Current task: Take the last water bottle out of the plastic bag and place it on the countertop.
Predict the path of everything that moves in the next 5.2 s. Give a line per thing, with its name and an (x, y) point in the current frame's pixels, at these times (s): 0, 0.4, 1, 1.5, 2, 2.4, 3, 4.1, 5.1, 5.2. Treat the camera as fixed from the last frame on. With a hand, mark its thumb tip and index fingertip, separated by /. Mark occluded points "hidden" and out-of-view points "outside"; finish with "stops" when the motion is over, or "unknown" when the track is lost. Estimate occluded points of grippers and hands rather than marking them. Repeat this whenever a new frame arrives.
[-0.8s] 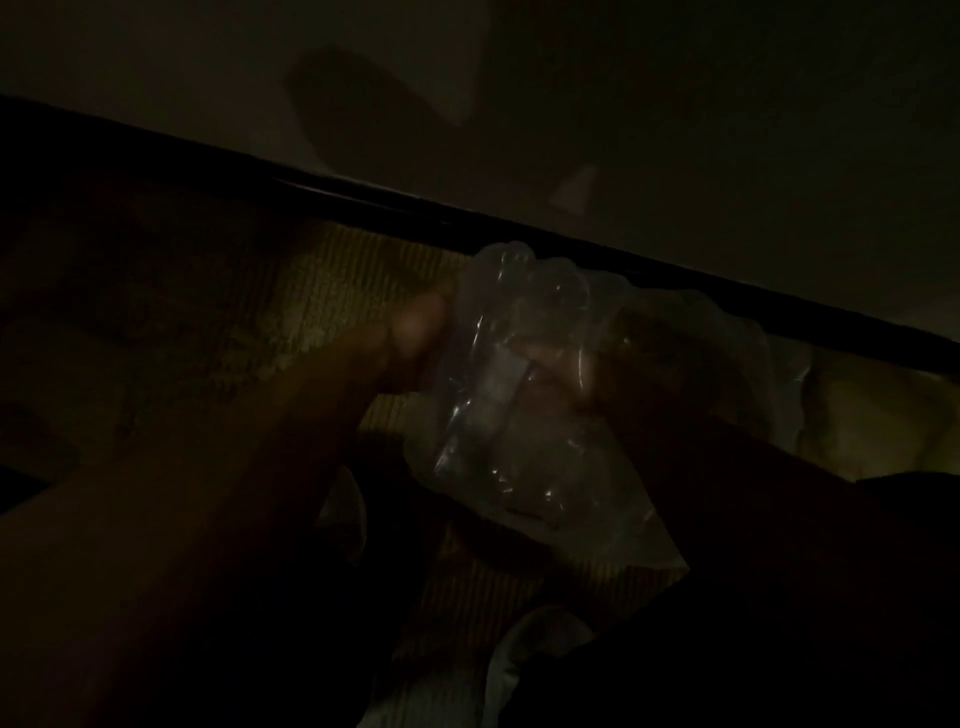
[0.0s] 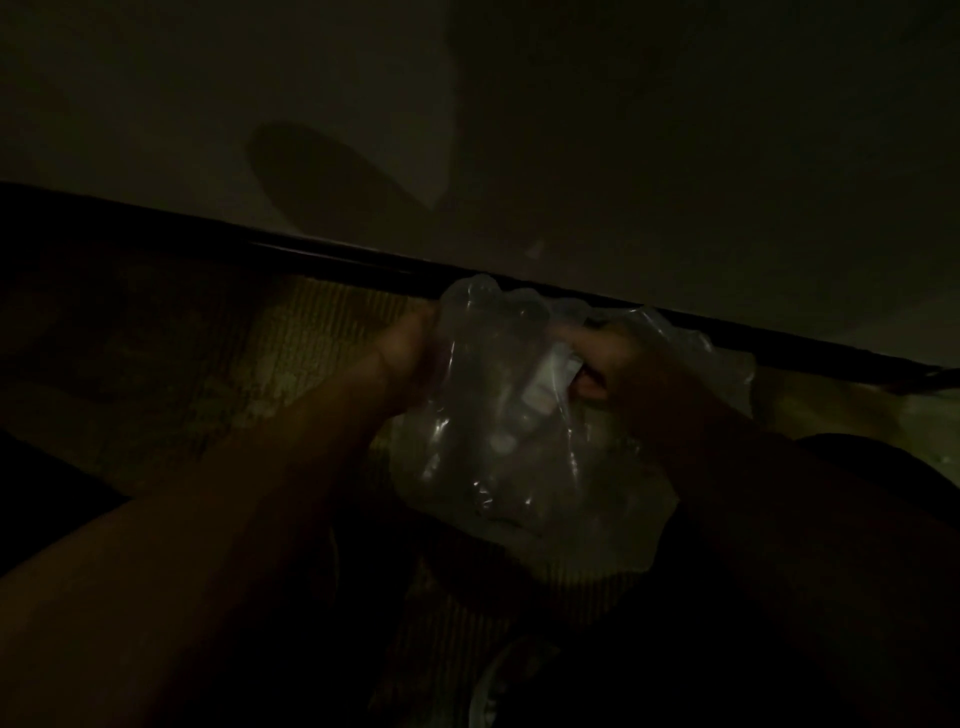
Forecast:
clear water bottle with white cap: (540, 393) (579, 376) (745, 319) hidden hidden hidden hidden hidden hidden hidden
clear plastic bag: (555, 428) (580, 413) (621, 417) (683, 506) (683, 506) (683, 506) (683, 506) hidden hidden hidden
left hand: (449, 307)/(476, 329) (455, 316)/(476, 334) (555, 264)/(524, 301) unknown
right hand: (545, 332)/(551, 349) (569, 357)/(576, 341) (673, 336)/(759, 268) unknown

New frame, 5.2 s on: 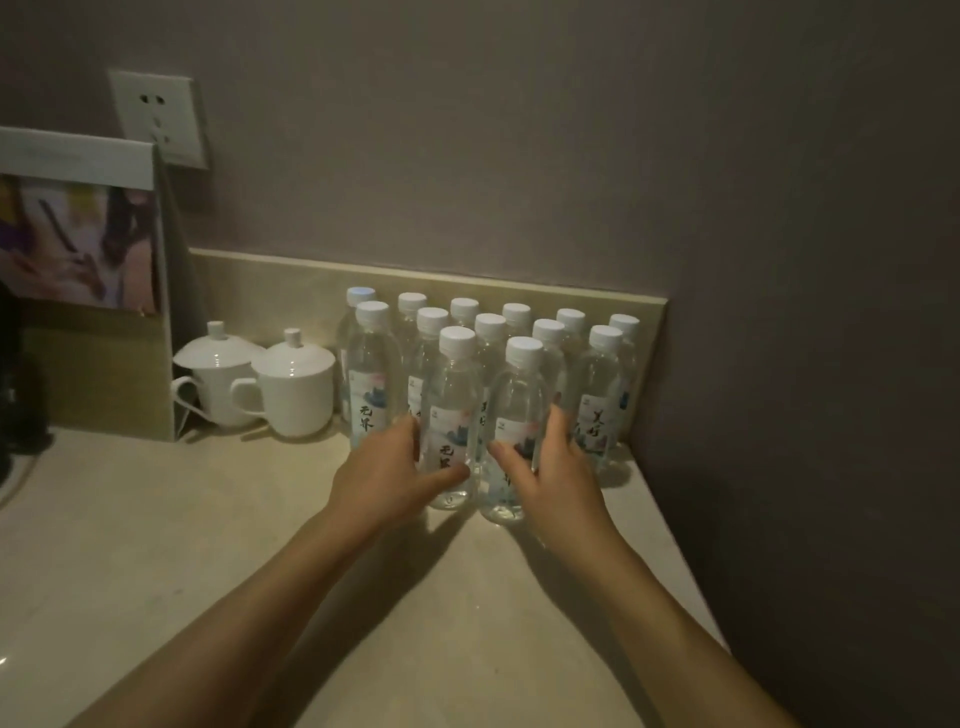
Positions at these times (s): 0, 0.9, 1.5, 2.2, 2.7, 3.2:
left hand: (470, 466)/(439, 438) (468, 493)/(443, 460) (468, 488)/(449, 468) (469, 488)/(446, 472) stops
right hand: (492, 438)/(530, 400) (480, 488)/(522, 453) stops

